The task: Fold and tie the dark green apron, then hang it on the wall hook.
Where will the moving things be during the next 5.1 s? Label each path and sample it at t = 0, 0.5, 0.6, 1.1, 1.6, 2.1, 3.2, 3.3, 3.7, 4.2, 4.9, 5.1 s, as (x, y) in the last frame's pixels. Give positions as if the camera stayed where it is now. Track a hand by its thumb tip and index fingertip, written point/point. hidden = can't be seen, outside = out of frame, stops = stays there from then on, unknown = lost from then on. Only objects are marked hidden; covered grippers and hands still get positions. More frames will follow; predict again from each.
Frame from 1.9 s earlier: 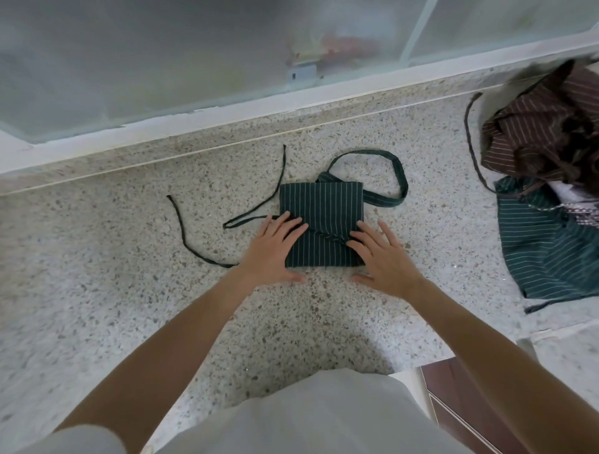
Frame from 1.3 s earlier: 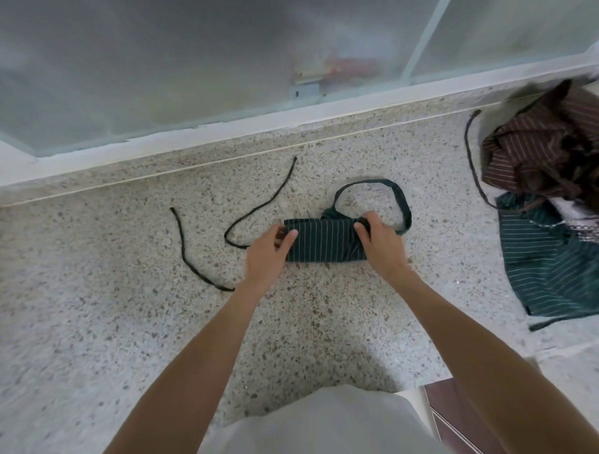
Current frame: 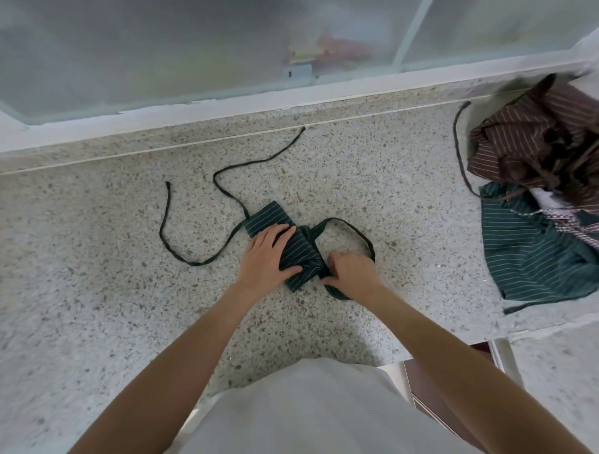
dark green striped apron: (292, 245) (286, 253) (283, 253) (285, 245) (290, 257) (295, 271) (317, 241) (318, 239) (316, 232) (296, 257) (297, 309) (288, 256)
left hand: (302, 264)/(290, 224) (294, 273)/(290, 237) (280, 259)/(278, 239) (284, 264)/(271, 224) (281, 275)/(277, 247) (287, 285)/(283, 262) (257, 288)/(258, 281) (251, 283)/(253, 273) (270, 293)/(271, 285) (266, 262)/(275, 264) (271, 280)/(271, 275) (260, 249)/(261, 241)
right hand: (319, 278)/(334, 265) (316, 237)/(309, 227) (286, 257)/(290, 240) (289, 266)/(287, 222) (303, 272)/(302, 235) (309, 281)/(301, 251) (326, 251)/(328, 242) (328, 249)/(329, 241) (320, 244)/(338, 227) (300, 296)/(291, 248) (303, 314)/(302, 295) (291, 259)/(303, 244)

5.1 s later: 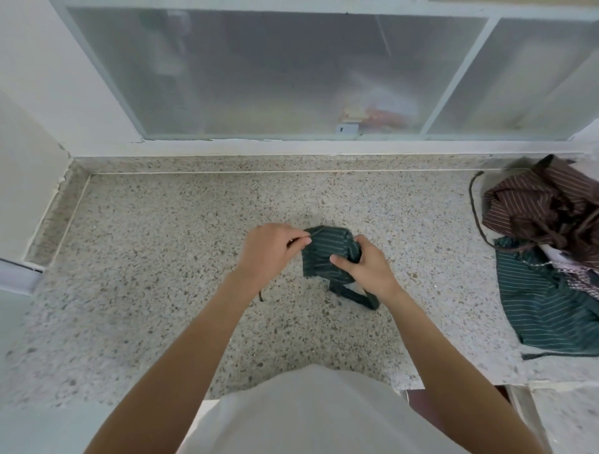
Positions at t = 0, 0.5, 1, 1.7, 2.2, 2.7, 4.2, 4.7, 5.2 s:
dark green striped apron: (328, 252) (307, 228) (324, 211) (329, 212) (306, 235) (288, 244) (278, 255) (275, 257) (273, 265)
left hand: (310, 238)/(309, 235) (297, 235)/(295, 233) (311, 232)/(314, 228) (310, 240)/(308, 241) (291, 227)/(292, 226) (268, 225)/(270, 225) (265, 244)/(263, 254) (263, 256)/(266, 273) (248, 275)/(246, 277)
right hand: (330, 256)/(340, 247) (308, 227)/(321, 225) (318, 219)/(313, 212) (330, 233)/(323, 227) (299, 222)/(297, 221) (270, 237)/(275, 236) (270, 247)/(273, 248) (269, 262)/(269, 261) (269, 253)/(270, 243)

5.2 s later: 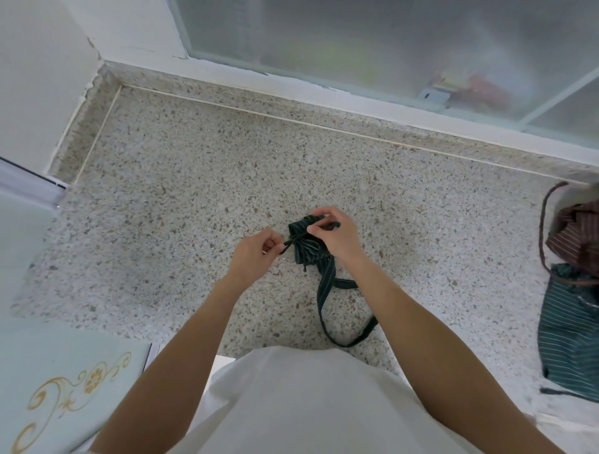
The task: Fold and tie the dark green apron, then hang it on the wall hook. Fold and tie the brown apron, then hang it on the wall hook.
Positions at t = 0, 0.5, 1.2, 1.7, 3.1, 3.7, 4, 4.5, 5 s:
dark green striped apron: (310, 242) (306, 245) (327, 289) outside hidden hidden outside outside outside
left hand: (281, 245)/(278, 247) (278, 246)/(281, 239) (380, 348)/(383, 332) outside unknown
right hand: (309, 228)/(312, 217) (353, 252)/(367, 235) (422, 383)/(436, 395) outside unknown

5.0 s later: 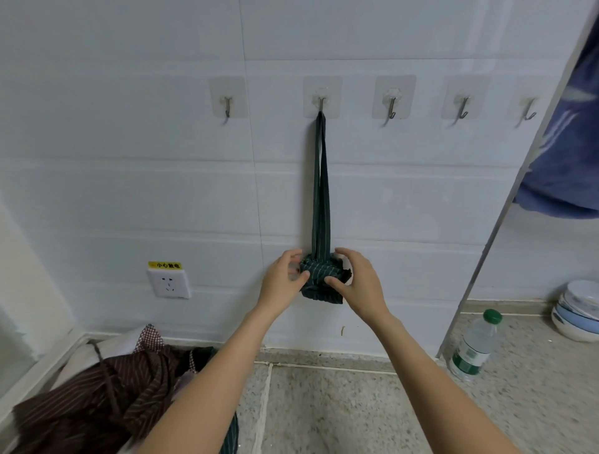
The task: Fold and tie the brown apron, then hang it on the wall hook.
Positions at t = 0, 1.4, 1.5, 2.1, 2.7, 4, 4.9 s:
dark green striped apron: (322, 277) hidden hidden hidden (307, 294) stops
brown striped apron: (103, 398) (119, 426) (126, 428) (112, 388) outside hidden hidden
left hand: (308, 271)/(302, 254) (91, 408)/(66, 379) (102, 424)/(73, 386) (27, 409)/(26, 379) outside unknown
right hand: (326, 277)/(334, 252) (109, 406)/(117, 351) (121, 399)/(113, 353) (114, 339)/(102, 325) outside unknown

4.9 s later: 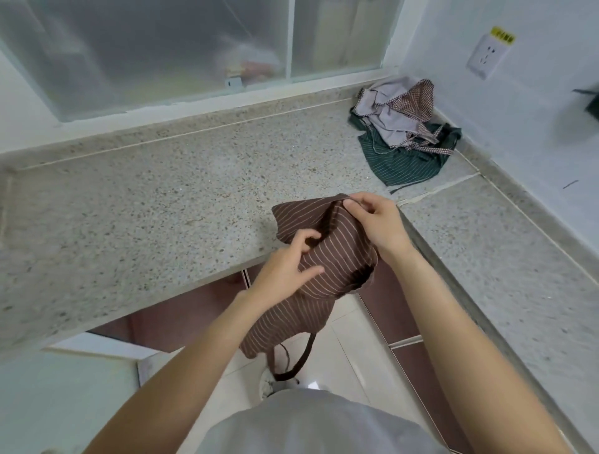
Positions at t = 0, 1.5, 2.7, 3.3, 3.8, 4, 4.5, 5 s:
brown striped apron: (323, 262) (343, 301) (169, 170) (154, 163) (166, 186) (173, 199) (173, 199) (173, 212)
left hand: (328, 272)/(320, 235) (264, 259)/(251, 273) (36, 119)/(28, 126) (65, 125)/(60, 126) (100, 151)/(94, 153) (128, 165)/(112, 159) (122, 166)/(111, 158) (232, 170)/(239, 157)
right hand: (346, 201)/(340, 202) (351, 233)/(356, 228) (221, 73)/(223, 74) (195, 89)/(204, 93) (202, 127)/(201, 122) (191, 152)/(197, 140) (200, 142)/(205, 133) (285, 197)/(293, 194)

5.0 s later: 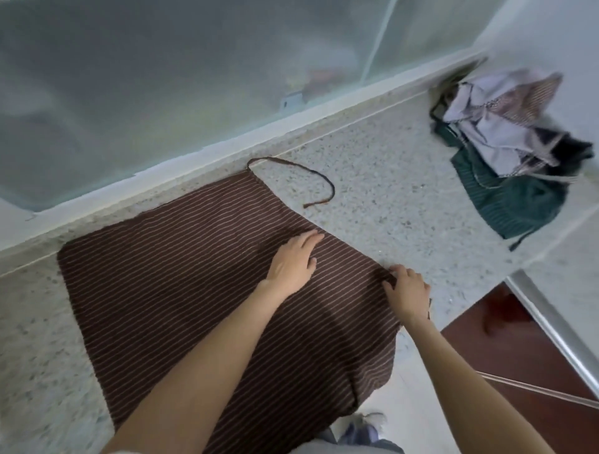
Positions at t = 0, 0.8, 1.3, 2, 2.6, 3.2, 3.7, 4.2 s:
brown striped apron: (234, 314) (219, 317) (236, 310) (219, 307) (269, 281) (284, 283) (278, 291) (286, 324)
left hand: (316, 254)/(321, 229) (302, 281)/(303, 270) (353, 230)/(353, 226) (331, 276)/(332, 262) (381, 200)/(376, 195) (377, 268)/(359, 224) (339, 317)/(336, 295) (332, 440)/(323, 413)
right hand: (387, 280)/(393, 269) (339, 309)/(349, 304) (412, 255)/(401, 239) (364, 286)/(364, 271) (427, 208)/(429, 188) (410, 281)/(415, 251) (401, 338)/(409, 337) (390, 398)/(391, 394)

